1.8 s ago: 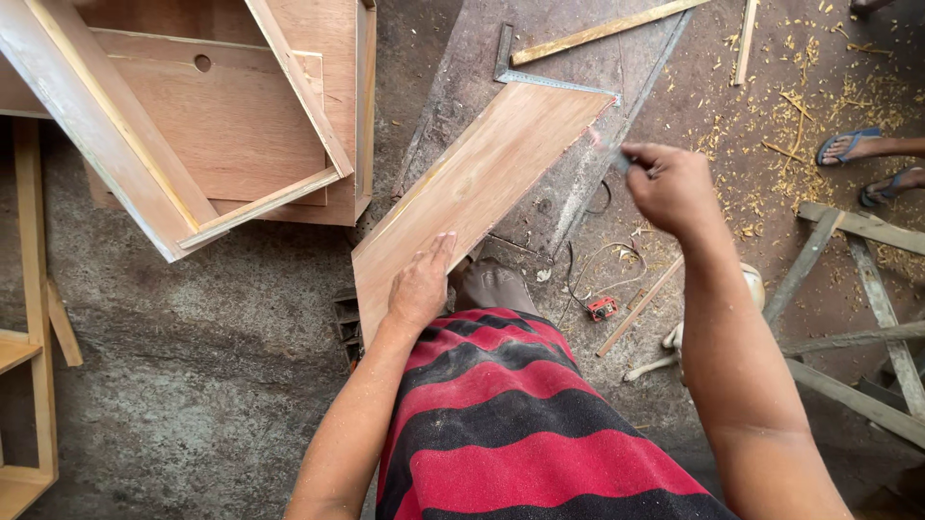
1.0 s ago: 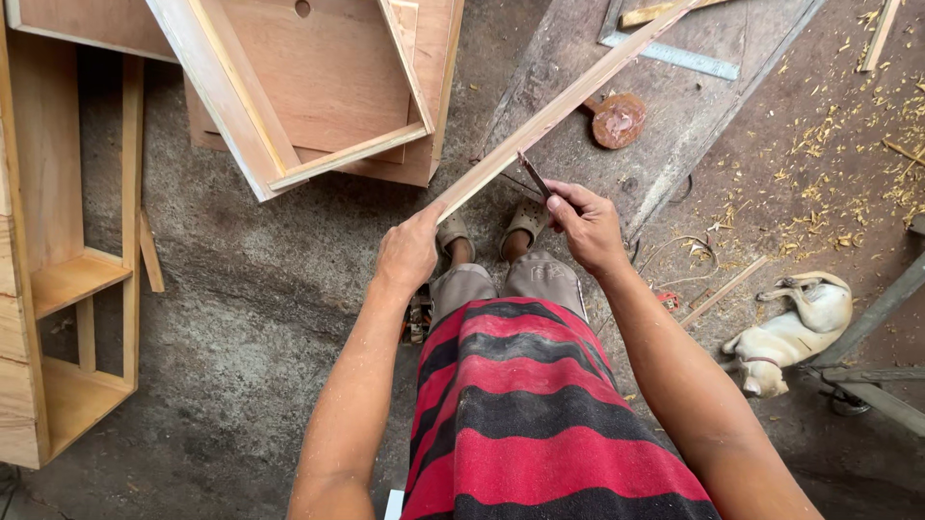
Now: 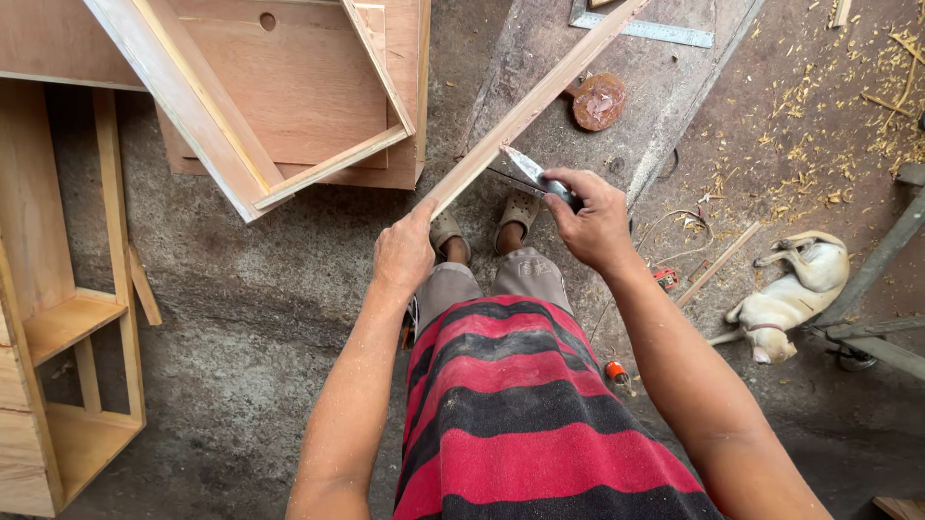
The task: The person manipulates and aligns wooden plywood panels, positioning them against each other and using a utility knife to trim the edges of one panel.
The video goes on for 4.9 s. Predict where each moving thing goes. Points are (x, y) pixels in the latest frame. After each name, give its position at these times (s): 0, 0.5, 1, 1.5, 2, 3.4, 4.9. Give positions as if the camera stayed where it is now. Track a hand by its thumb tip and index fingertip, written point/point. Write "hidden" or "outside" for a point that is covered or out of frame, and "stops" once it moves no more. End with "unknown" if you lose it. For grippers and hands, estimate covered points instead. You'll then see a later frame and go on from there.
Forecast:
long plywood panel: (535, 101) (540, 96) (542, 93) (541, 93) (550, 87) (551, 80) (546, 94)
knife with dark handle: (539, 175) (539, 157) (519, 185) (532, 167) (507, 177) (520, 187) (486, 206)
right hand: (548, 203)/(550, 176) (545, 178)/(540, 153) (530, 202)/(520, 179) (537, 196)/(528, 171) (514, 199)/(507, 175) (526, 215)/(518, 187) (499, 226)/(484, 197)

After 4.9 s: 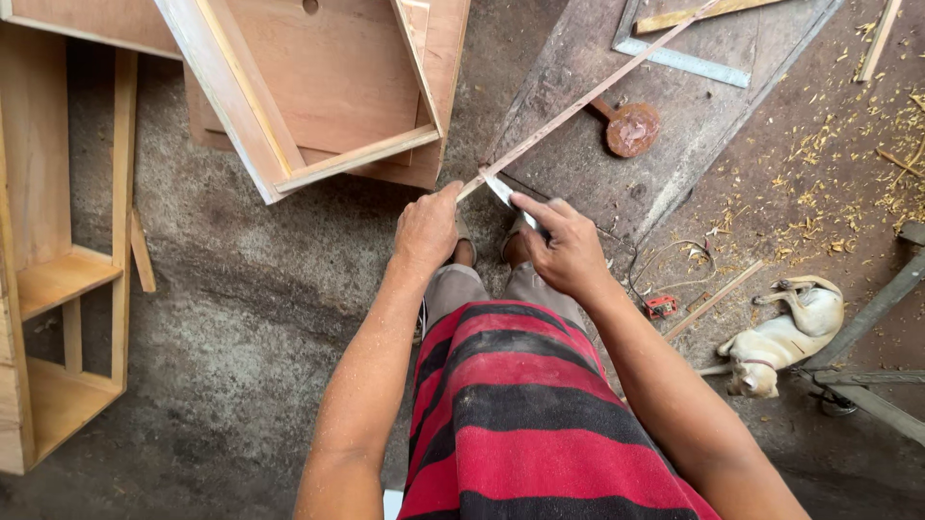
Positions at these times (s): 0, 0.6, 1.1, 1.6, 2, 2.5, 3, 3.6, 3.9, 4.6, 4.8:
knife with dark handle: (515, 204) (515, 192) (635, 207) (599, 167) (549, 181) (539, 194) (544, 177) (541, 184) (523, 191) (545, 175) (520, 186)
left hand: (449, 202)/(458, 180) (450, 200)/(462, 183) (471, 192)/(476, 185) (453, 210)/(457, 191) (451, 197)/(459, 177) (451, 186)/(459, 167) stops
right hand: (526, 225)/(514, 194) (533, 216)/(520, 189) (616, 205)/(605, 174) (615, 190)/(603, 162) (563, 208)/(555, 184) (545, 218)/(548, 184) (548, 211)/(553, 177) (552, 205)/(550, 174) (537, 215)/(534, 185) (554, 196)/(550, 163) (538, 212)/(530, 186)

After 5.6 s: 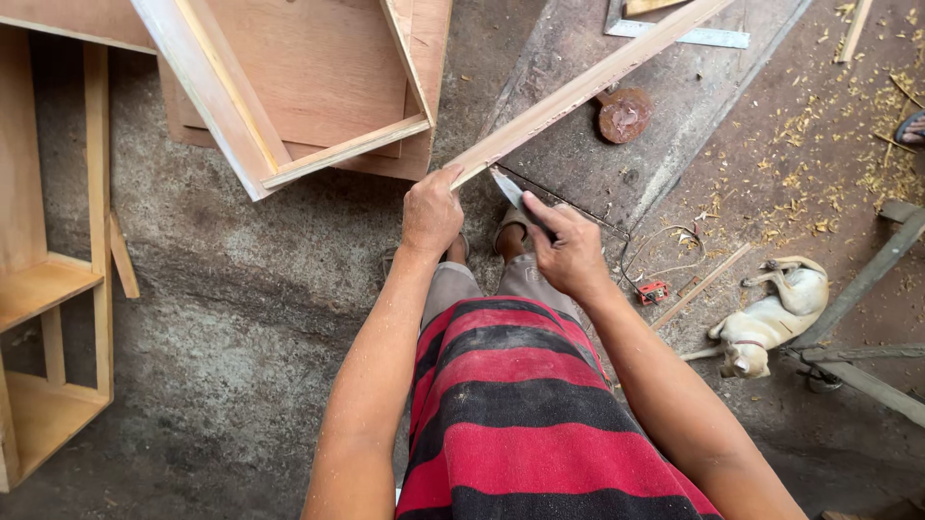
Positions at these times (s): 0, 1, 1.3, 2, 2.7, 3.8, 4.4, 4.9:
knife with dark handle: (520, 201) hidden hidden (556, 219) (534, 188) (520, 157) (534, 161) (527, 164)
right hand: (531, 223)/(527, 190) (520, 178)/(521, 179) (520, 178)/(515, 162) (571, 227)/(552, 219) (552, 213)/(543, 193) (524, 184)/(531, 150) (539, 184)/(533, 166) (532, 182)/(533, 165)

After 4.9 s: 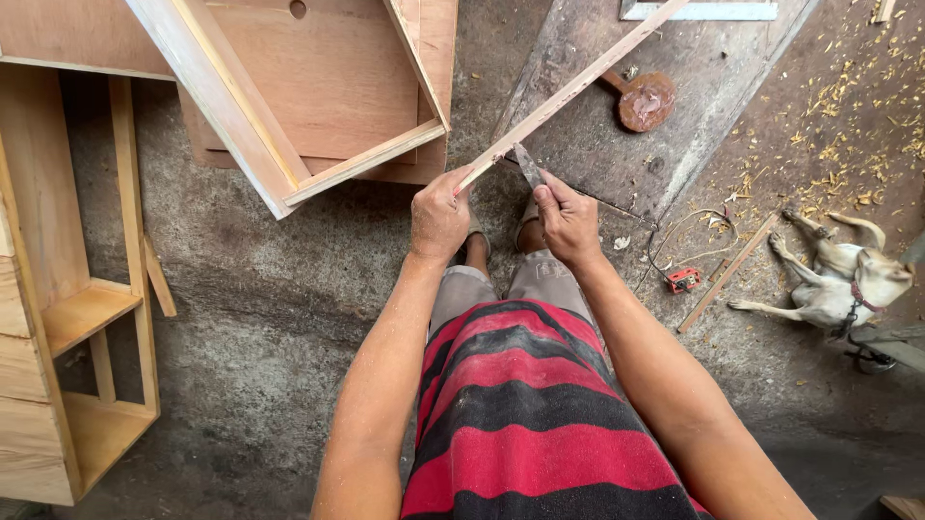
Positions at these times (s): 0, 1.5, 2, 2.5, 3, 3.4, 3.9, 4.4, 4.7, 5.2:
knife with dark handle: (532, 173) (537, 158) (502, 191) (503, 196) (505, 193) (502, 192) (540, 197) (496, 189) stops
left hand: (467, 186)/(469, 169) (471, 176)/(470, 161) (473, 176)/(471, 161) (461, 199)/(455, 190) (452, 200)/(446, 196) (453, 191)/(451, 184) (468, 183)/(466, 164) (468, 177)/(466, 161) stops
right hand: (538, 190)/(538, 174) (556, 190)/(545, 170) (528, 221)/(511, 196) (523, 221)/(511, 203) (521, 218)/(512, 201) (521, 217)/(511, 199) (556, 211)/(553, 191) (516, 219)/(508, 200) (538, 191)/(528, 172) (505, 218)/(500, 191)

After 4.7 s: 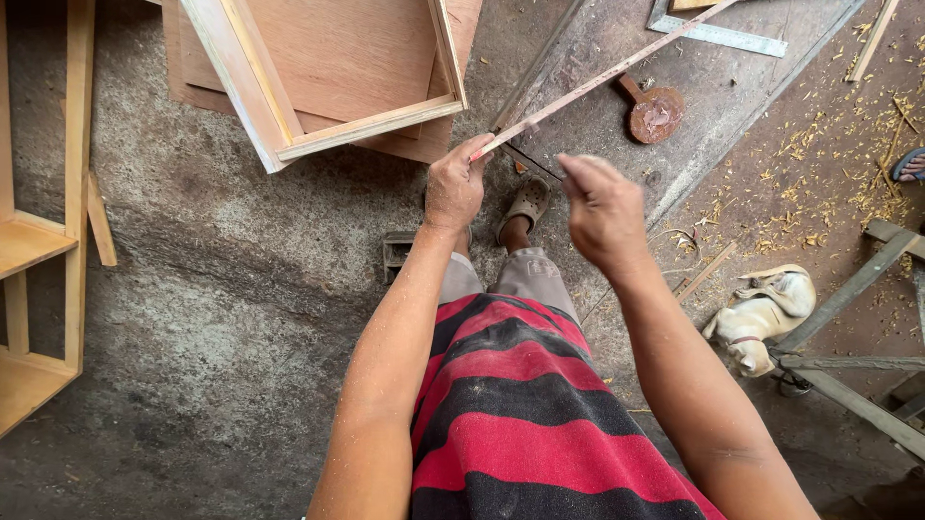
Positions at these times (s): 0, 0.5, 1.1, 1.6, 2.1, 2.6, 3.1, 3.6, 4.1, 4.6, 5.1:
long plywood panel: (607, 75) (610, 69) (616, 62) (623, 62) (629, 60) (633, 59) (641, 57) (669, 45) (642, 55) stops
knife with dark handle: (522, 171) (520, 173) (523, 169) (511, 185) (503, 198) (503, 182) (516, 176) (570, 179) (647, 82) (630, 112) (638, 77)
right hand: (566, 176)/(559, 155) (523, 201)/(524, 171) (537, 197)/(529, 178) (526, 207)/(521, 182) (518, 227)/(514, 198) (522, 211)/(514, 188) (524, 211)/(518, 186) (601, 198)/(594, 169) (639, 120)/(663, 84) (616, 141)/(640, 106) (643, 95)/(644, 81)

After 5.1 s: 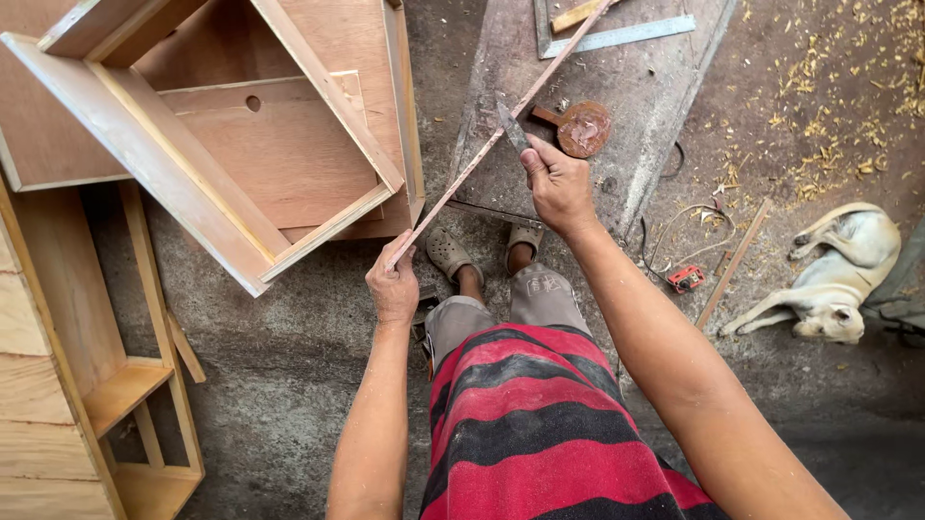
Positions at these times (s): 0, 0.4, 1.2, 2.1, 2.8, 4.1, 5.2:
knife with dark handle: (517, 136) (532, 160) (535, 133) (512, 180) (560, 156) (504, 189) (483, 222)
right hand: (525, 151)/(527, 135) (540, 180)/(539, 156) (556, 166)/(548, 140) (546, 200)/(528, 182) (573, 181)/(571, 159) (523, 208)/(514, 191) (507, 231)/(497, 218)

